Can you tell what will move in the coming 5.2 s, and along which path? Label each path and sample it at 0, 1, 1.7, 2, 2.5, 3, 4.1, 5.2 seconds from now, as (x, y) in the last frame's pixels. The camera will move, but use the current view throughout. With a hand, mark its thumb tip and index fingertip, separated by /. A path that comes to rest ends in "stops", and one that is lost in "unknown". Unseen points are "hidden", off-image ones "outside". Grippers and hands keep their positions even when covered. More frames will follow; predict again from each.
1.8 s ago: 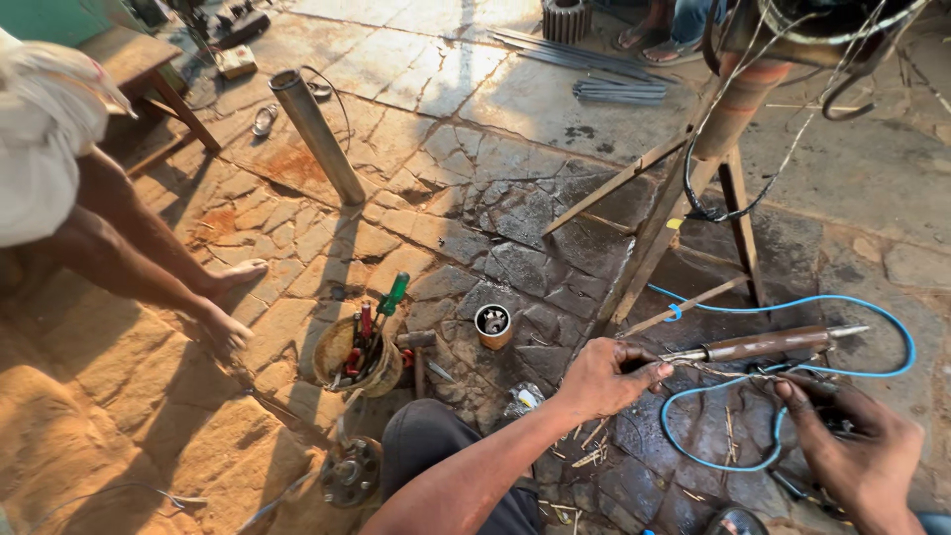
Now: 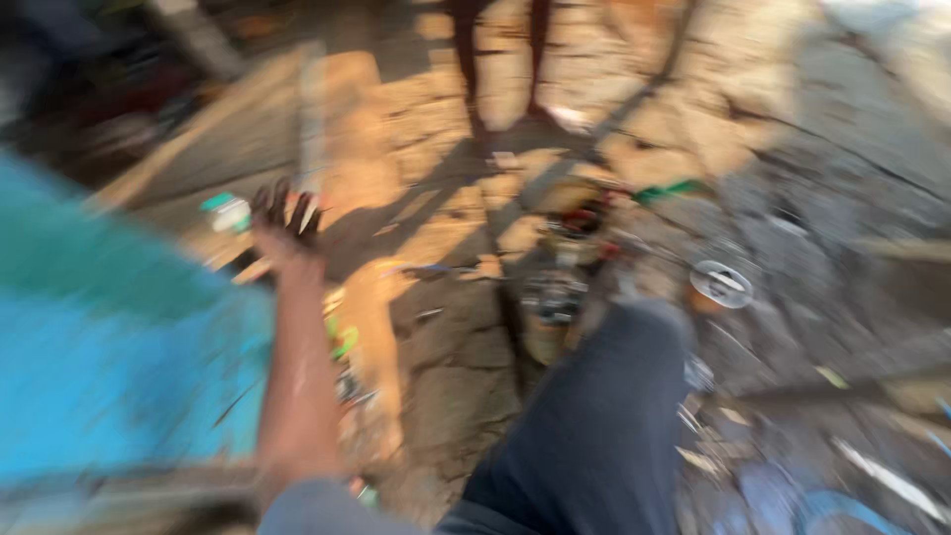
left hand: (247, 200)/(260, 183) (767, 145)/(821, 146) (631, 131)/(657, 121) (637, 121)/(658, 116) (660, 133)/(662, 138) (732, 133)/(743, 120) outside outside
right hand: (856, 515)/(876, 480) outside outside/(913, 533) outside outside outside outside unknown

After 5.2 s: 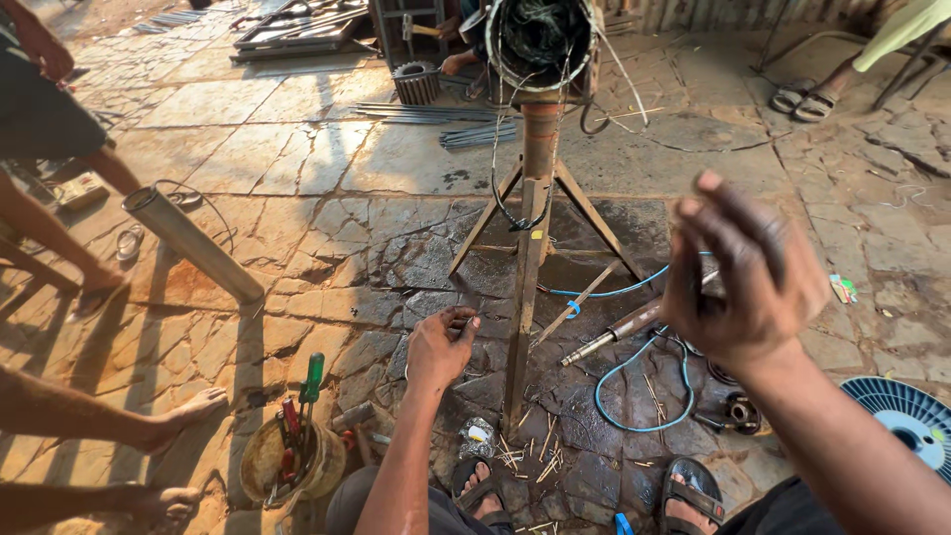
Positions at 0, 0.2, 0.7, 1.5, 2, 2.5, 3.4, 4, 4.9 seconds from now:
black-sleeved wire loop with joint: (522, 224) (522, 224) (522, 224) (522, 224) (522, 224) (522, 224) (556, 221) (536, 233) (543, 243)
left hand: (477, 322)/(471, 315) (487, 325)/(481, 320) (490, 328)/(485, 319) (489, 328)/(486, 318) (488, 329)/(485, 320) (484, 332)/(483, 322) (497, 330)/(492, 321) (512, 225)/(520, 233) (519, 235)/(523, 242)
right hand: (676, 238)/(681, 210) (663, 200)/(672, 179) (646, 182)/(674, 162) (641, 135)/(665, 140) (668, 140)/(688, 149) (611, 293)/(632, 285) (536, 240)/(524, 221) (543, 235)/(528, 213) (555, 244)/(565, 242)

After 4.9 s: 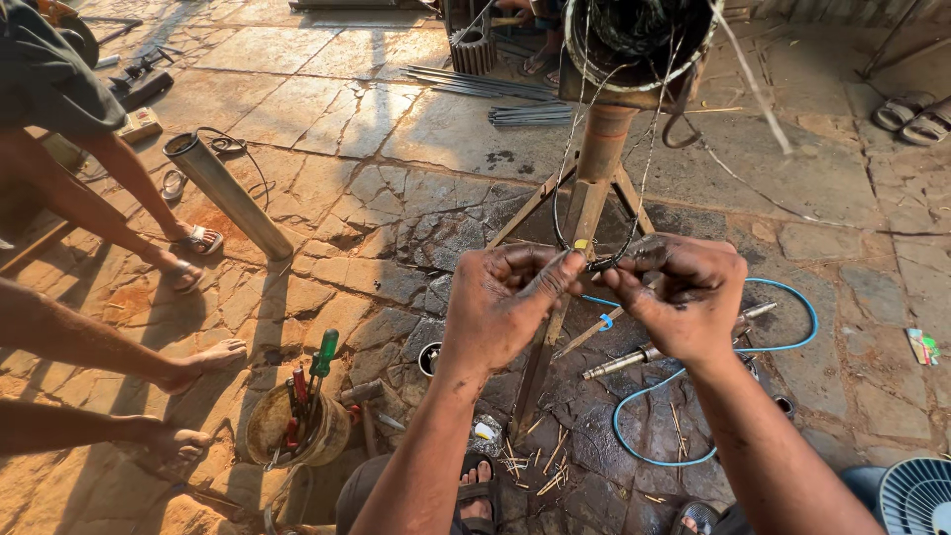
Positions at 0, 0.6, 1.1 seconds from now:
left hand: (576, 260)/(579, 265) (537, 248)/(541, 268) (573, 259)/(579, 250)
right hand: (615, 270)/(626, 270) (614, 285)/(630, 287) (606, 303)/(626, 302)

